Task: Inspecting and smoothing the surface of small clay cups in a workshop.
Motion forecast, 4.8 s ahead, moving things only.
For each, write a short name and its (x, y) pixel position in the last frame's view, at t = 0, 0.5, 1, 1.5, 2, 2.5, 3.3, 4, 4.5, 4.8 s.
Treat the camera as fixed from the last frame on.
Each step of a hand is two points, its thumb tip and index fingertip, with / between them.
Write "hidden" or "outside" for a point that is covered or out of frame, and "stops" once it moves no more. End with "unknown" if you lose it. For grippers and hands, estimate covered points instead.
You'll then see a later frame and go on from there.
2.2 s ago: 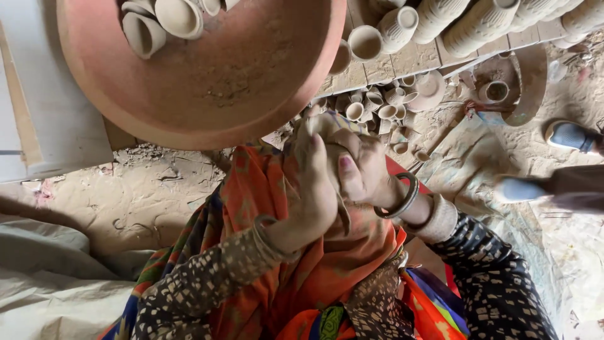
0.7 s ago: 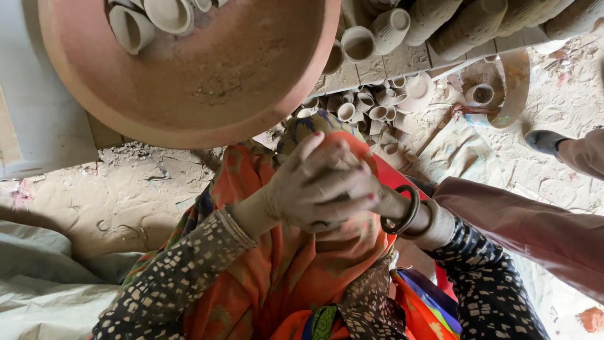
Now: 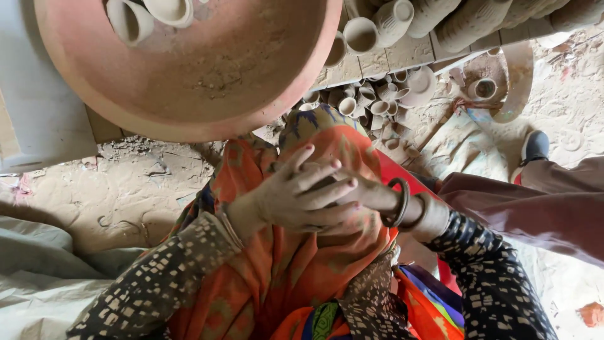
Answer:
small clay cup: (319, 178) (321, 166) (330, 171) (341, 176) hidden hidden (325, 172) (325, 178) stops
dusty sandpaper piece: hidden (320, 203) (334, 213) (353, 225) hidden hidden (324, 211) (314, 203) stops
left hand: (341, 208)/(355, 187) (321, 141)/(323, 109) (337, 171)/(347, 142) (334, 173)/(332, 126) (338, 184)/(348, 149) (347, 163)/(351, 124) (322, 144)/(332, 121) (318, 142)/(338, 136) (355, 175)/(367, 145) (319, 143)/(333, 137)
right hand: (323, 176)/(323, 156) (312, 175)/(310, 157) (319, 167)/(322, 153) (333, 177)/(324, 170) (326, 170)/(324, 168) (344, 170)/(331, 149) (324, 175)/(317, 167) (328, 183)/(330, 159) (326, 170)/(325, 164) (332, 191)/(335, 155)

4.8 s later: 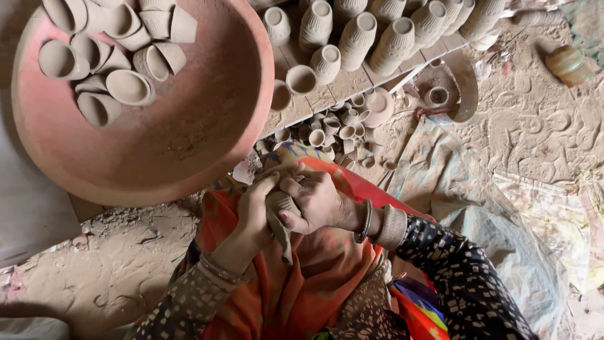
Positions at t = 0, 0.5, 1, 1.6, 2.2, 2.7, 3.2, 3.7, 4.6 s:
small clay cup: (280, 204) (285, 203) (337, 143) (337, 165) (341, 168) (340, 162) (338, 148) (332, 179) (321, 180)
dusty sandpaper piece: (277, 228) (285, 230) (262, 182) (306, 165) (340, 196) (329, 185) (325, 161) (317, 202) (308, 207)
left hand: (268, 172)/(282, 163) (267, 164)/(280, 143) (247, 147)/(262, 144) (329, 193)/(336, 172) (342, 202)/(343, 188) (325, 182)/(330, 177) (316, 182)/(318, 169) (334, 188)/(337, 187) (322, 192)/(323, 181)
right hand: (282, 209)/(280, 178) (281, 202)/(280, 195) (343, 121)/(317, 142) (342, 135)/(318, 143) (354, 151)/(332, 143) (341, 127)/(323, 125) (334, 148)/(318, 135) (335, 163)/(313, 160) (321, 161)/(304, 161)

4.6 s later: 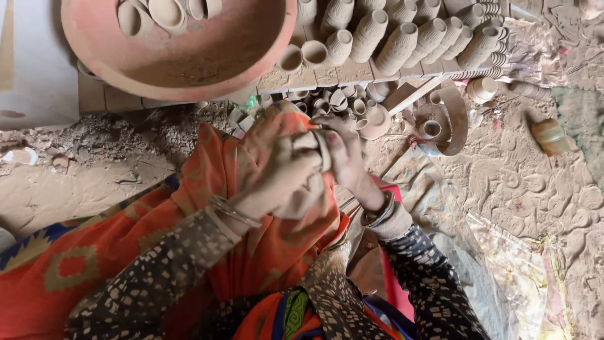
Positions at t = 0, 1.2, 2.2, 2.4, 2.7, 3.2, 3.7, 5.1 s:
small clay cup: (324, 150) (318, 161) (319, 164) (333, 156) (319, 165) (340, 150) (354, 150) (326, 136)
dusty sandpaper piece: (305, 170) (311, 158) (313, 159) (318, 174) (311, 155) (298, 118) (324, 123) (307, 174)
left hand: (321, 160)/(325, 151) (328, 165)/(330, 162) (323, 174)/(324, 171) (328, 172)/(334, 173) (319, 174)/(322, 168) (316, 145)/(323, 141) (327, 135)/(326, 131) (286, 130)/(309, 120)
right hand: (330, 131)/(313, 130) (329, 140)/(312, 148) (328, 141)/(315, 158) (340, 141)/(325, 140) (325, 145)/(314, 152) (352, 130)/(324, 141) (372, 128)/(334, 139) (319, 162)/(347, 117)

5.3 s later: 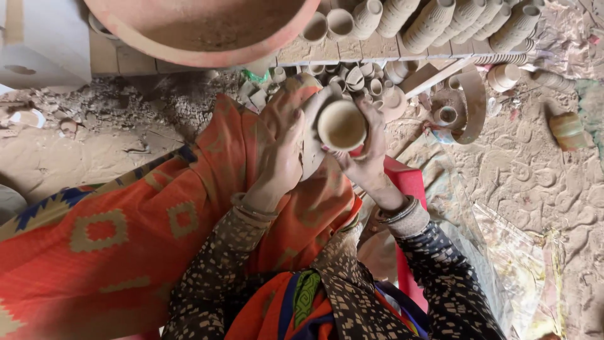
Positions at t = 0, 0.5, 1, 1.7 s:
small clay cup: (342, 126) (342, 125) (321, 133) (323, 133)
dusty sandpaper piece: (313, 134) (310, 129) (303, 141) (311, 159)
left hand: (297, 110)/(329, 92) (292, 111)/(326, 95) (286, 111)/(318, 98) (300, 120)/(322, 114)
right hand: (325, 148)/(367, 103) (330, 158)/(352, 120) (314, 160)/(319, 129) (326, 153)/(322, 129)

